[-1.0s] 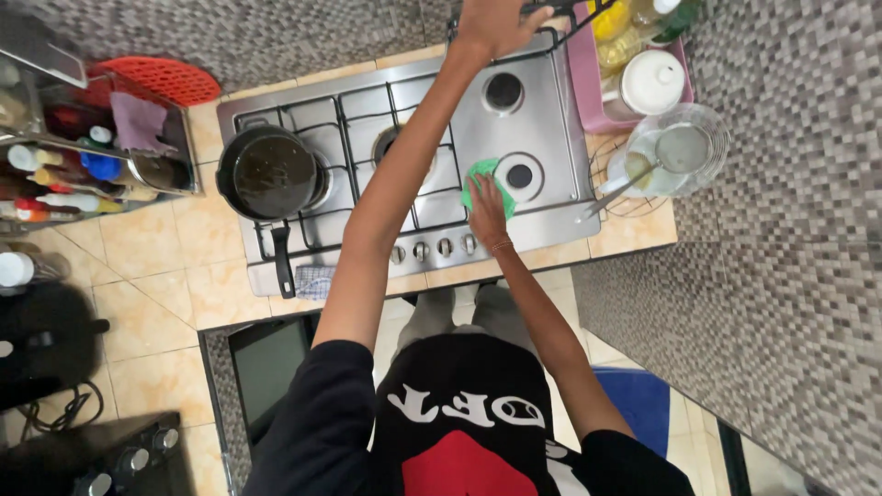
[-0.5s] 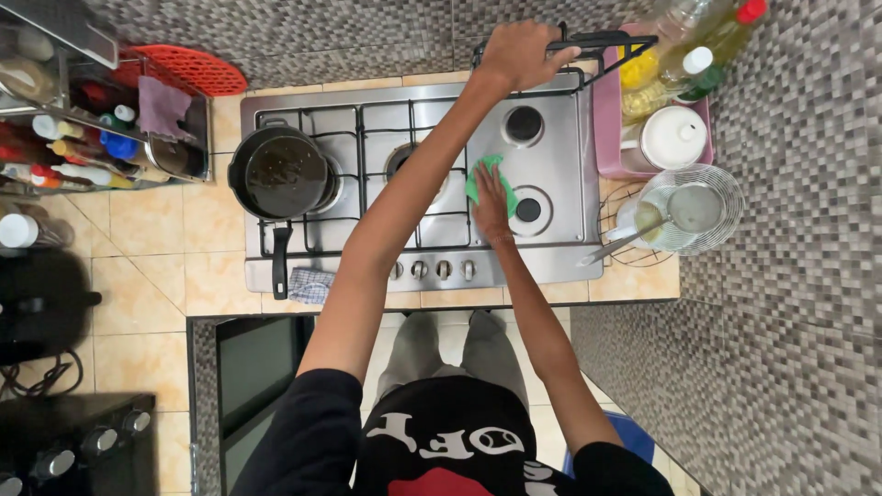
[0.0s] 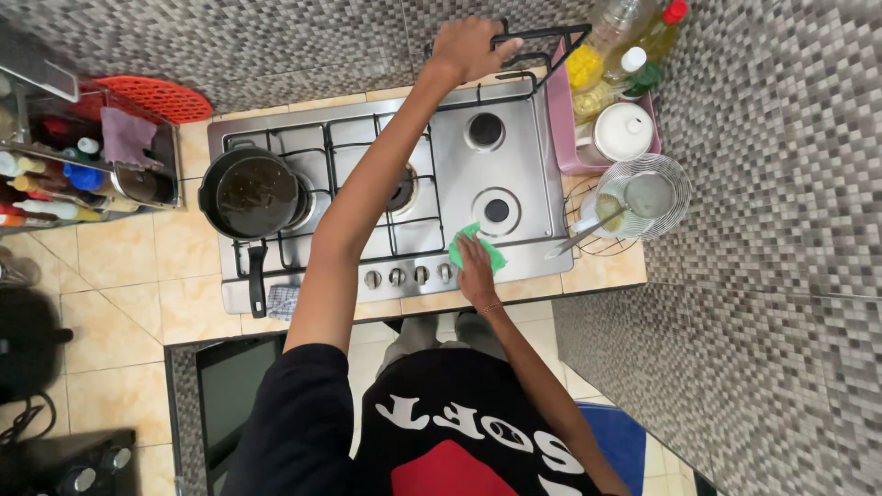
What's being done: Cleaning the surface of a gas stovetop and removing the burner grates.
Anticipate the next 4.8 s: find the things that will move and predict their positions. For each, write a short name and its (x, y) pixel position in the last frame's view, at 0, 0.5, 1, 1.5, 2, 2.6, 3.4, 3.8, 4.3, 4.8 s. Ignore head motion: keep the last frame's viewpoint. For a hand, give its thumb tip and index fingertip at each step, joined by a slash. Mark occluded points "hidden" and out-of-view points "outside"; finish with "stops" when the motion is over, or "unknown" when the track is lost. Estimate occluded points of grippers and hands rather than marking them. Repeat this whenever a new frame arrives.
green cleaning cloth: (475, 248) (473, 210) (481, 158) (477, 168) (491, 192) (536, 153) (499, 140) (526, 145) (528, 156) (508, 177)
black metal burner grate: (515, 55) (541, 73) (550, 66) (545, 64) (550, 62) (544, 51) (541, 55) (534, 52) (527, 53) hidden
left hand: (519, 47)/(497, 42) (542, 69)/(517, 67) (550, 65)/(526, 62) (548, 66)/(522, 71) (551, 59)/(527, 58) (543, 53)/(517, 55) (540, 54)/(516, 56) (535, 51)/(511, 51) (529, 50)/(514, 42) unknown
right hand: (464, 267)/(458, 237) (463, 225)/(459, 188) (465, 169)/(457, 142) (470, 181)/(453, 149) (483, 212)/(474, 178) (516, 162)/(532, 127) (493, 153)/(501, 120) (524, 161)/(546, 139) (546, 152)/(543, 142) (492, 191)/(504, 161)

